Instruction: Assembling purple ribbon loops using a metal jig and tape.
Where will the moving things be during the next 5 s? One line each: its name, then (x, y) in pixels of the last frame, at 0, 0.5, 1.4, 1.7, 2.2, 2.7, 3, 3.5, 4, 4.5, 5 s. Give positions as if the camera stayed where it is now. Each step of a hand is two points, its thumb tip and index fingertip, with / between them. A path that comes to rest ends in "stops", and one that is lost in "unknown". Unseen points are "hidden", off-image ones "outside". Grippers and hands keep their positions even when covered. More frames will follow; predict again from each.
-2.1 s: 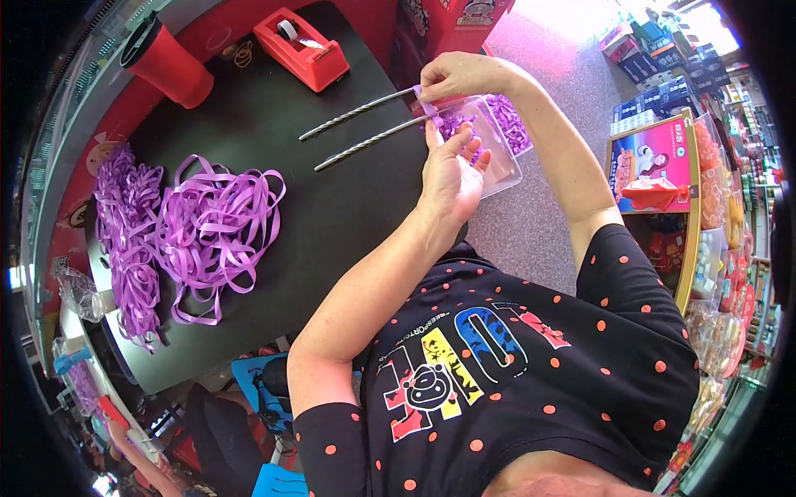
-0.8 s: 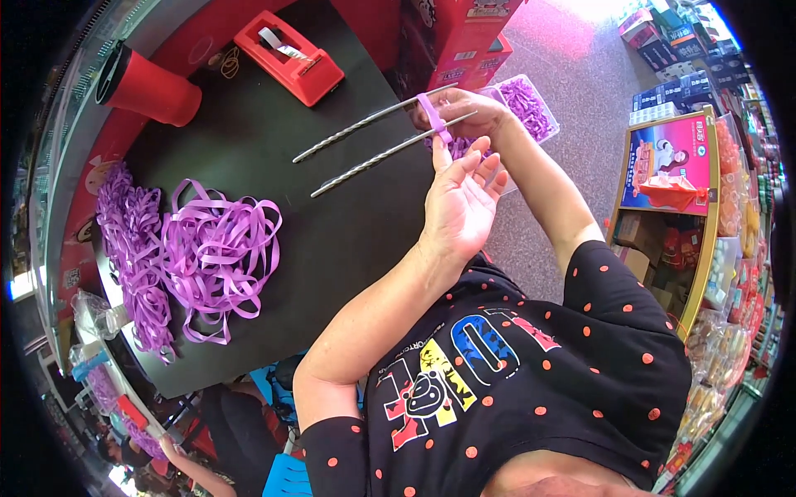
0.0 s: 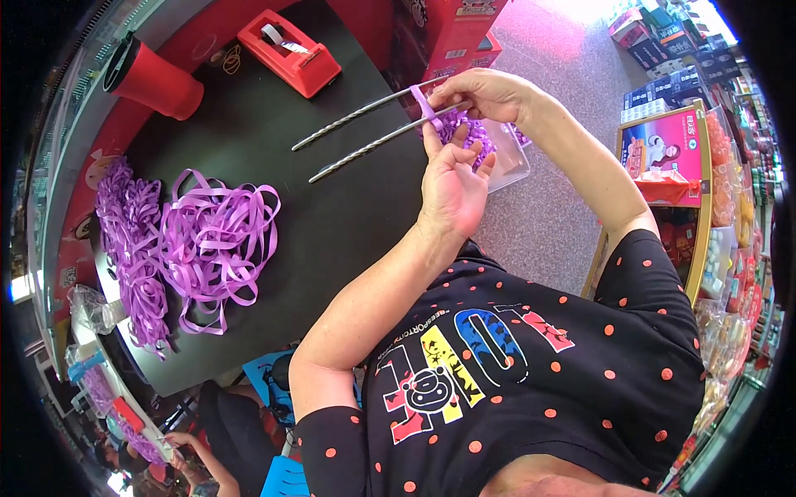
left hand: (471, 149)/(434, 111) (463, 148)/(439, 109) (460, 148)/(440, 114) (460, 149)/(439, 115) (461, 145)/(438, 115) (462, 146)/(438, 114) (461, 146)/(437, 116) (454, 146)/(437, 113) (459, 200)/(461, 153) (256, 241)/(248, 220) (131, 312)/(130, 298)
right hand: (437, 90)/(432, 100) (436, 91)/(430, 98) (412, 108)/(405, 120) (447, 85)/(446, 84) (414, 103)/(413, 98) (434, 95)/(425, 99) (440, 91)/(418, 95) (451, 91)/(431, 73) (419, 91)/(418, 91) (484, 83)/(482, 83) (484, 136)/(477, 128)

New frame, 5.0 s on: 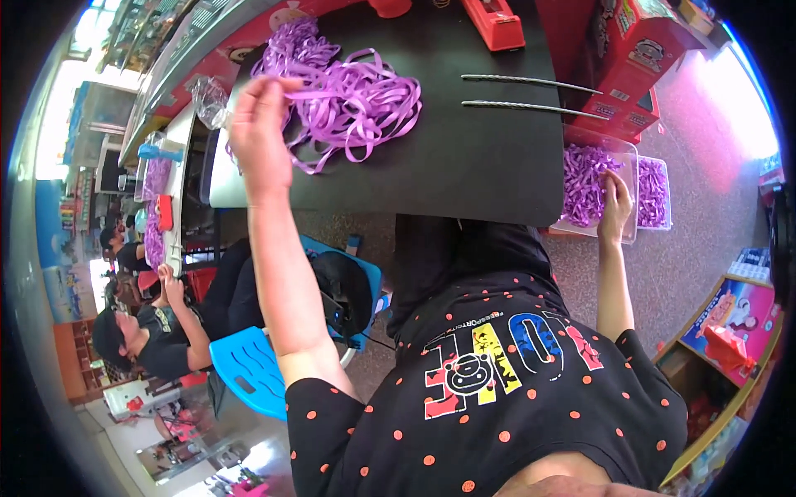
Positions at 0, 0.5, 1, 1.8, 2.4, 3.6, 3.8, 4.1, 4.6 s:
purple ribbon loop: (311, 94) (273, 174) (292, 151) (530, 58) (635, 81) (592, 104) (580, 104) (576, 109) (570, 121)
left hand: (271, 85)/(278, 78) (206, 119)/(219, 97) (247, 104)/(263, 85) outside outside (584, 72)/(586, 69) (582, 73)/(584, 69) (580, 85)/(575, 82) (573, 92)/(569, 87)
right hand: (613, 177)/(610, 168) (454, 125)/(437, 88) (360, 153)/(335, 112) (555, 153)/(528, 145) (658, 153)/(645, 146) (598, 114)/(591, 112) (588, 116)/(581, 115) (583, 116)/(576, 115) (579, 127)/(573, 126)

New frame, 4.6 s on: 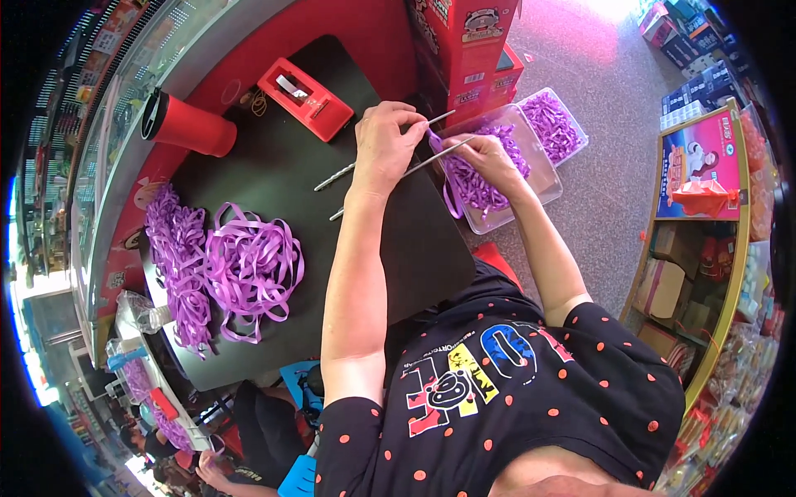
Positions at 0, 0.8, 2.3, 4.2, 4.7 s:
purple ribbon loop: (439, 149) (444, 153) (470, 206) (451, 138) (452, 167)
right hand: (451, 145)/(444, 145) (442, 146)/(438, 137) (511, 301)/(512, 293) (410, 79)/(395, 85) (506, 210)/(495, 193)

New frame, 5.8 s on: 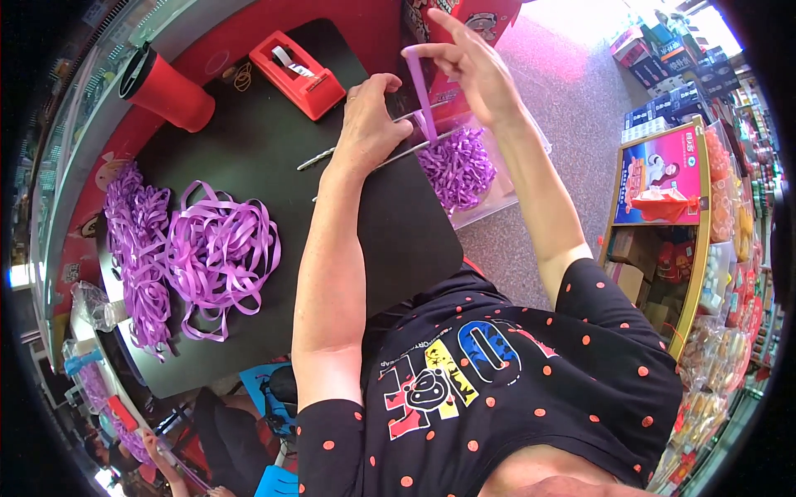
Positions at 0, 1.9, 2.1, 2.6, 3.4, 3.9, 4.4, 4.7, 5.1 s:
purple ribbon loop: (425, 109) (426, 126) (429, 127) (431, 124) (427, 130) stops
small piece of clear tape: hidden hidden hidden (306, 64) (330, 77) (424, 109) (459, 151) (458, 146) (469, 156)
left hand: (403, 120)/(399, 86) (414, 143)/(437, 135) (423, 145)/(444, 135) (429, 139)/(445, 134) (428, 136)/(449, 122) (436, 144)/(448, 137) (464, 151)/(441, 133) (464, 154)/(436, 133) (465, 155)/(432, 132)
right hand: (461, 34)/(434, 19) (429, 85)/(427, 76) (325, 49)/(327, 54) (302, 51)/(314, 57) (337, 79)/(347, 77) (424, 90)/(425, 110) (466, 149)/(465, 144) (469, 146)/(465, 138) (478, 152)/(478, 152)

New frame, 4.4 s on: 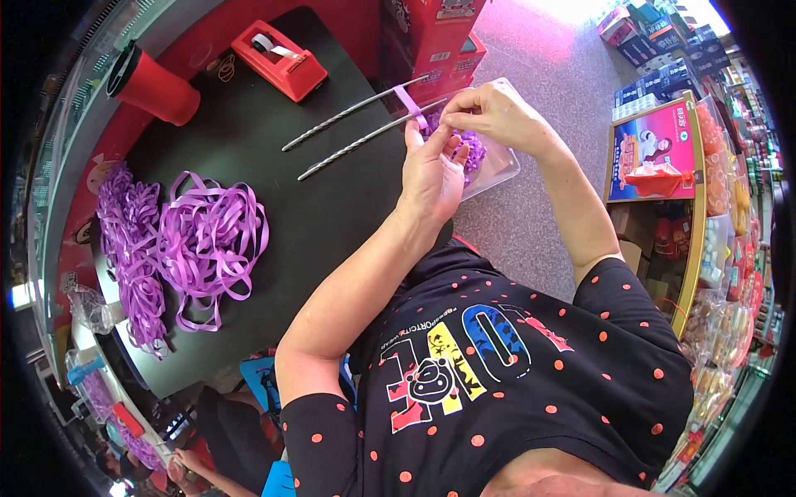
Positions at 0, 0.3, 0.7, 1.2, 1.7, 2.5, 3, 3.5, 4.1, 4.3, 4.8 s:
small piece of clear tape: (443, 123) (442, 118) (454, 127) (408, 98) hidden hidden hidden hidden hidden hidden hidden
left hand: (447, 122)/(424, 108) (448, 125)/(420, 109) (449, 126)/(416, 108) (454, 125)/(419, 112) (453, 126)/(420, 112) (448, 130)/(417, 114) (447, 131)/(421, 115) (453, 142)/(420, 111) (454, 149)/(416, 113) (454, 149)/(420, 110) (447, 145)/(419, 114)
right hand: (449, 120)/(448, 116) (452, 117)/(449, 110) (462, 123)/(462, 123) (409, 99)/(414, 102) (410, 98)/(419, 95) (410, 102)/(392, 105) (415, 102)/(401, 108) (420, 97)/(414, 104) (425, 91)/(423, 97) (423, 93)/(419, 99) (404, 107)/(396, 115)

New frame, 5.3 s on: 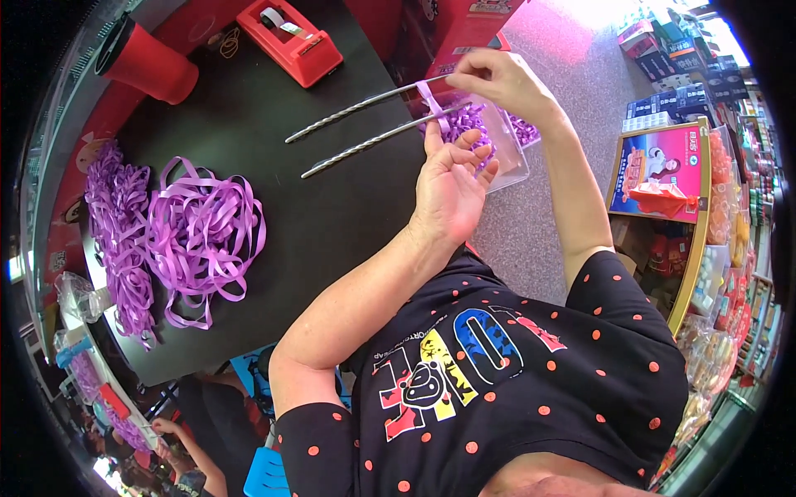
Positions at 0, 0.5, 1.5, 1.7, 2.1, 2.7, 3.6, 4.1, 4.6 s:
purple ribbon loop: (433, 104) (435, 107) (440, 96) (454, 87) hidden hidden hidden hidden hidden
purple ribbon loop: hidden hidden hidden hidden hidden (354, 280) (512, 202) (450, 85) (426, 99)
left hand: (472, 154)/(442, 113) (472, 151)/(439, 113) (468, 171)/(453, 124) (366, 251)/(363, 195) (211, 244)/(200, 244) (464, 298)/(463, 288) (556, 89)/(565, 77) (443, 50)/(446, 43) (413, 73)/(415, 65)
right hand: (453, 90)/(452, 86) (454, 103)/(436, 99) (427, 89)/(422, 87) (446, 84)/(442, 81) (490, 84)/(489, 88) (526, 208)/(500, 184) (587, 133)/(570, 113) (466, 87)/(452, 87) (433, 94)/(424, 96)

